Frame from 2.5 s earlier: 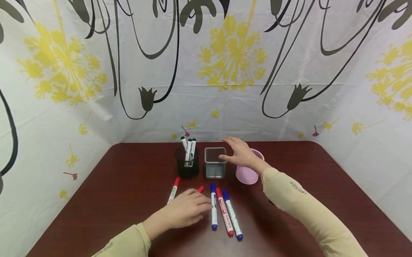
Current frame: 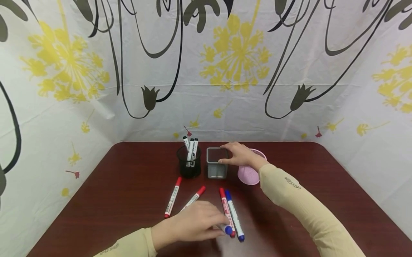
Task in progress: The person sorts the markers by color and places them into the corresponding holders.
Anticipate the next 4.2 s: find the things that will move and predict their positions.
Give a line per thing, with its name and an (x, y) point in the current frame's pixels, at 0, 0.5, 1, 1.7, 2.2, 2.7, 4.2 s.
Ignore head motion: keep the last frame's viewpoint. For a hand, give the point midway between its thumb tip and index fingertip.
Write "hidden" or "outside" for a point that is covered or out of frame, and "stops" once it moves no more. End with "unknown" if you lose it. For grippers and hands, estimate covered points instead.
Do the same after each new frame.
blue-capped white marker: (221, 226) (227, 215) (223, 191) (219, 163) (216, 144) (215, 135) (212, 152)
left hand: (231, 229) (235, 208) (230, 181) (225, 151) (221, 131) (220, 123) (217, 141)

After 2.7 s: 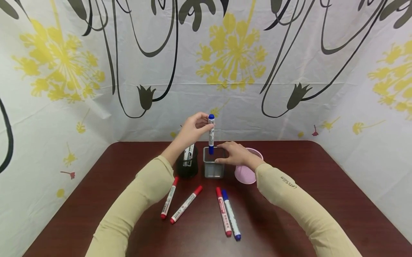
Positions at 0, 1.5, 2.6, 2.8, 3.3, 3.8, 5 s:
blue-capped white marker: (211, 134) (208, 152) (211, 160) stops
left hand: (217, 123) (213, 141) (213, 146) (213, 144) (235, 193) (241, 223) (242, 228)

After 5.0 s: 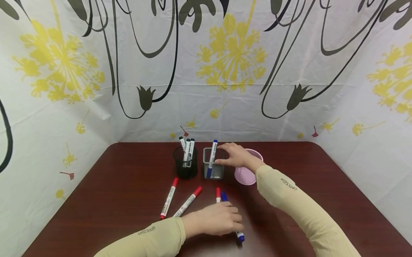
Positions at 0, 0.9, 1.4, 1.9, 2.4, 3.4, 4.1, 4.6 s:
blue-capped white marker: (232, 216) (233, 214) (227, 199) (221, 176) (218, 157) (215, 134) (214, 132) (213, 141)
left hand: (242, 229) (244, 217) (235, 192) (228, 167) (225, 147) (222, 124) (220, 122) (219, 131)

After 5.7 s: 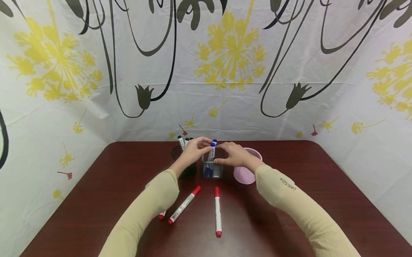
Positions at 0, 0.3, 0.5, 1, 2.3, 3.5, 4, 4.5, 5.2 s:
red-capped white marker: (162, 215) (162, 215) (162, 215) (162, 215) (162, 215) (165, 206) (168, 210) (183, 215) (214, 210)
left hand: (216, 145) (214, 145) (213, 149) (205, 173) (173, 200) (171, 210) (174, 209) (186, 208) (214, 193)
right hand: (219, 154) (219, 155) (219, 155) (227, 150) (253, 155) (255, 158) stops

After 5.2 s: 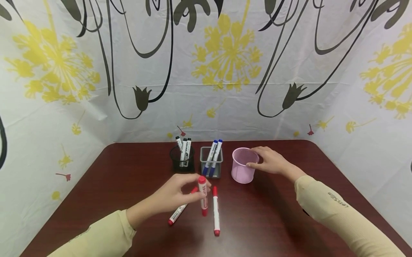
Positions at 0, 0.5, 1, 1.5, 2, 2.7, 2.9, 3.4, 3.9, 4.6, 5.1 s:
red-capped white marker: (203, 196) (216, 179) (224, 159) (229, 145) (235, 137) (241, 135) (243, 136) (242, 145) (239, 157) (239, 162) (239, 164)
left hand: (211, 191) (225, 174) (233, 153) (238, 138) (244, 128) (250, 128) (251, 129) (251, 138) (247, 151) (247, 150) (233, 157)

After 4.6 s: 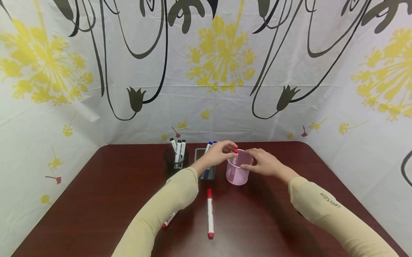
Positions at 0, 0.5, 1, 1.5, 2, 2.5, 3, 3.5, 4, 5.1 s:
red-capped white marker: (171, 216) (171, 216) (171, 216) (171, 216) (180, 211) (178, 217) (187, 226) (192, 219) (200, 196) (215, 144)
left hand: (241, 151) (227, 158) (194, 191) (180, 206) (185, 222) (187, 226) (197, 226) (206, 215) (213, 188) (223, 135)

